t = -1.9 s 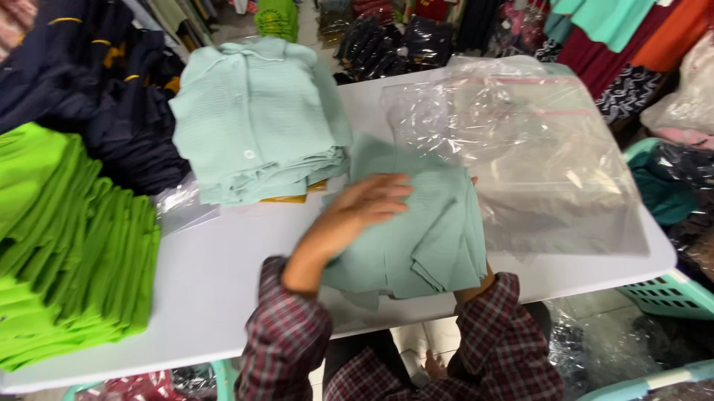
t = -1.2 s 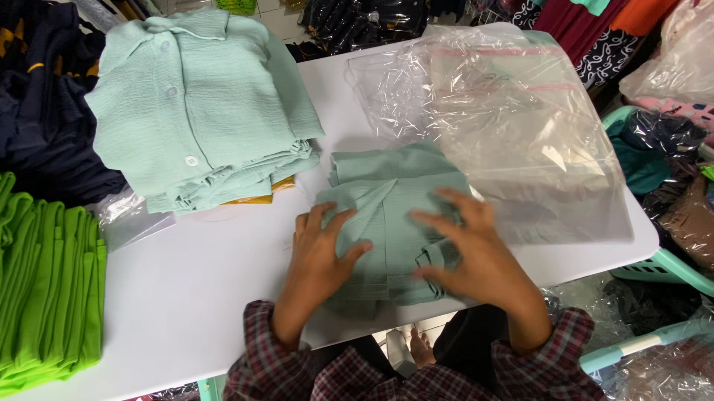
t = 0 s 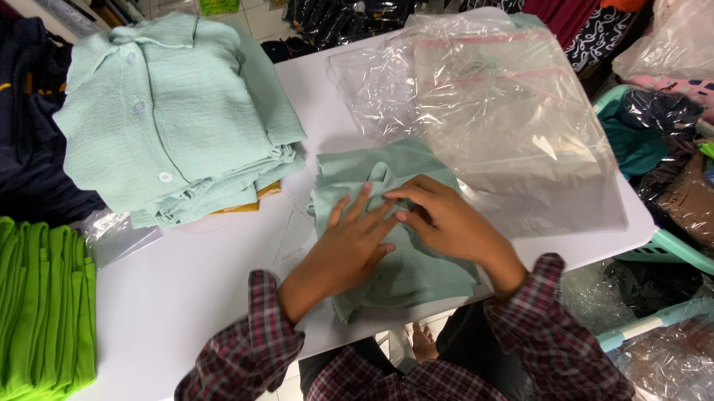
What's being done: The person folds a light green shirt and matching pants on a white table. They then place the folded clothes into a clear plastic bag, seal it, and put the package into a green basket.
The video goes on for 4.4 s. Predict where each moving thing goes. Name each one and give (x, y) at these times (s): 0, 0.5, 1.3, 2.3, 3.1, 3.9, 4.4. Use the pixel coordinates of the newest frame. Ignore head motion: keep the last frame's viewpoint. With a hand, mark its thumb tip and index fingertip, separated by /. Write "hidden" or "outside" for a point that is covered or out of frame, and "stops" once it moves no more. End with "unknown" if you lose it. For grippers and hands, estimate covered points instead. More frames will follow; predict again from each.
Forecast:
folded light green pants: (393, 226) (388, 224) (390, 219) (387, 215) (400, 210) (396, 217) (397, 218)
left hand: (395, 251)/(402, 221) (370, 272)/(369, 263) (373, 305)/(374, 300) (357, 182)/(337, 159) (354, 167)/(324, 158) (363, 201)/(323, 196) (365, 211)/(327, 199)
right hand: (400, 220)/(388, 200) (417, 220)/(403, 200) (436, 309)/(405, 268) (413, 187)/(417, 179) (427, 159)/(436, 151) (431, 204)/(472, 186) (382, 197)/(407, 167)

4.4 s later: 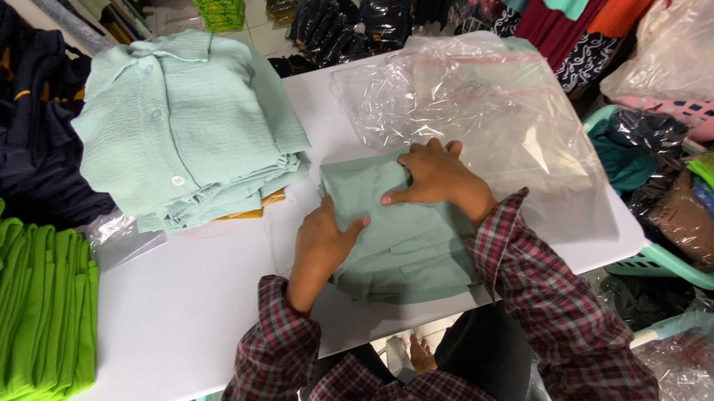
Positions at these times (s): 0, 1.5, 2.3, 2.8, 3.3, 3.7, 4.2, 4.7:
left hand: (367, 221)/(330, 209) (391, 192)/(351, 180) (360, 174)/(332, 171) (372, 204)/(326, 212) (385, 206)/(341, 198) (378, 208)/(341, 204) (375, 213)/(361, 195) (301, 187)/(367, 179)
right hand: (383, 208)/(406, 180) (414, 188)/(422, 180) (416, 214)/(436, 197) (423, 204)/(453, 204) (424, 212)/(461, 210) (407, 215)/(442, 203) (396, 208)/(414, 200) (343, 225)/(400, 183)

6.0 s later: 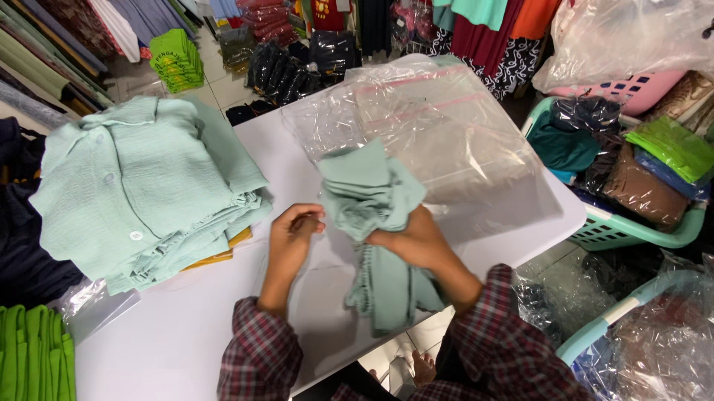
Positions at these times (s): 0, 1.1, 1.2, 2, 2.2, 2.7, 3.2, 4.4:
folded light green pants: (385, 234) (460, 208) (457, 207) (472, 206) (469, 208) (421, 223) (402, 220) (402, 200)
clear plastic bag: (326, 123) (329, 132) (292, 126) (322, 110) (308, 117) (319, 148) (321, 142) (356, 137)
left hand: (318, 223)/(324, 213) (293, 144)/(291, 142) (288, 137)/(292, 137) (332, 146)/(338, 122) (338, 138)/(332, 143) (331, 154)/(326, 149) (339, 162)/(350, 150) (415, 181)/(422, 170)
right hand: (364, 241)/(379, 195) (446, 213)/(465, 168) (445, 212)/(463, 169) (459, 211)/(479, 164) (454, 216)/(471, 167) (419, 254)/(408, 203) (390, 237)/(384, 197) (391, 204)/(406, 188)

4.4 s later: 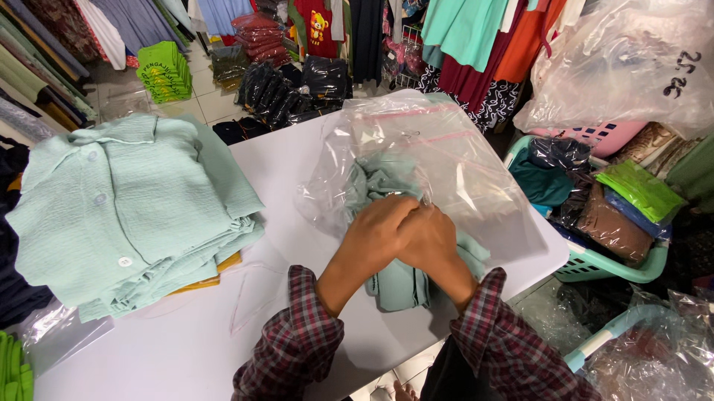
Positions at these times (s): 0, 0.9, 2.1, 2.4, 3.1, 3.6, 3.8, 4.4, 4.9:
folded light green pants: (399, 234) (402, 223) (385, 222) (387, 232) (383, 231) (386, 232) (386, 231) stops
clear plastic bag: (363, 173) (363, 171) (360, 194) (367, 203) (368, 204) (369, 205) (367, 206) (360, 210) (362, 214)
left hand: (419, 220)/(426, 209) (372, 223)/(383, 207) (350, 244)/(354, 240) (350, 253)/(354, 255) (354, 253)/(351, 253) (357, 255)/(360, 252) (358, 258)/(359, 259) (346, 272)/(358, 272) (343, 273)/(357, 274)
right hand: (389, 238)/(404, 222) (422, 262)/(396, 202) (395, 198)/(405, 179) (405, 214)/(413, 183) (405, 239)/(412, 233) (374, 256)/(388, 229) (361, 255)/(353, 240) (377, 324)/(347, 253) (362, 292)/(347, 235)

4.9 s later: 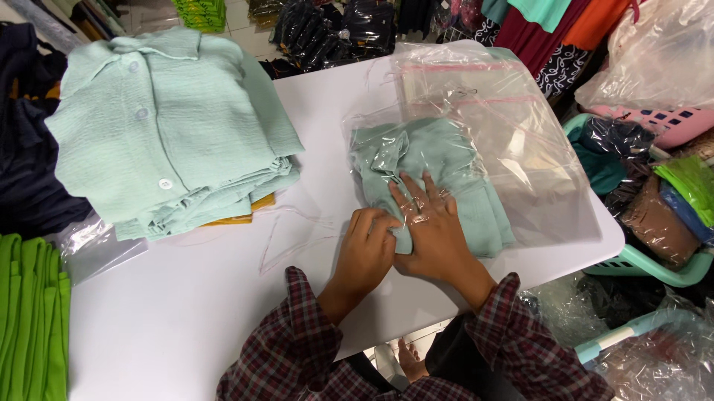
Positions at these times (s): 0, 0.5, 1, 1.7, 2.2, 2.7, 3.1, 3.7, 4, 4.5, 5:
folded light green pants: (430, 187) (427, 185) (415, 183) (410, 187) (409, 183) (408, 185) (411, 187) (416, 187) (424, 184) (415, 183) (410, 181)
clear plastic bag: (413, 169) (414, 168) (404, 169) (401, 176) (398, 174) (400, 178) (405, 180) stops
left hand: (382, 230)/(399, 232) (390, 234)/(408, 235) (400, 246)/(413, 256) (405, 256)/(412, 265) (406, 267)/(411, 275) (404, 264)/(405, 272) (393, 255)/(394, 260) (474, 250)/(487, 220) (496, 249)/(488, 195) (466, 206)/(438, 164) (460, 232)/(451, 179)
right hand: (397, 252)/(391, 190) (410, 214)/(407, 185) (391, 242)/(390, 176) (419, 223)/(399, 189) (378, 170)/(386, 159) (374, 202)/(360, 177) (473, 209)/(474, 189) (479, 177)/(477, 173) (493, 179)/(489, 174) (479, 187)/(477, 177) (477, 210)/(476, 198)

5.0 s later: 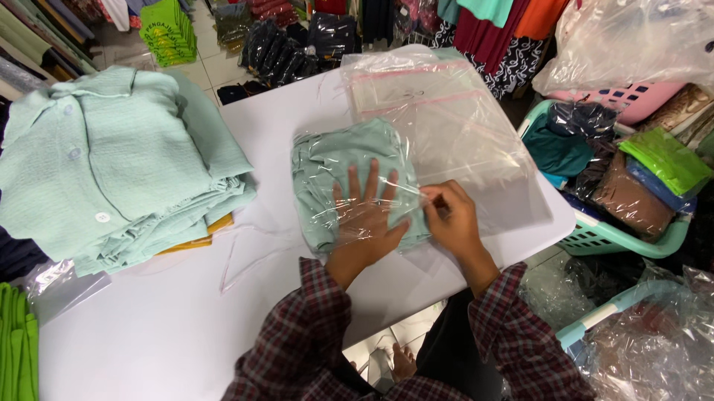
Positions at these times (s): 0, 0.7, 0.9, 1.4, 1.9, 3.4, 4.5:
folded light green pants: (357, 186) (354, 186) (353, 186) (355, 193) (355, 193) (351, 182) (363, 214)
clear plastic bag: (355, 184) (354, 186) (354, 186) (356, 193) (356, 193) (351, 180) (363, 216)
left hand: (410, 229)/(394, 179) (344, 265)/(339, 257) (337, 256)/(335, 260) (337, 267)/(335, 261) (342, 241)/(352, 221) (274, 198)/(273, 175) (276, 276)/(294, 226)
right hand: (423, 206)/(419, 194) (411, 214)/(417, 209) (417, 212)/(418, 215) (430, 229)/(434, 232) (436, 208)/(439, 211) (426, 156)/(433, 148) (463, 264)/(441, 231)

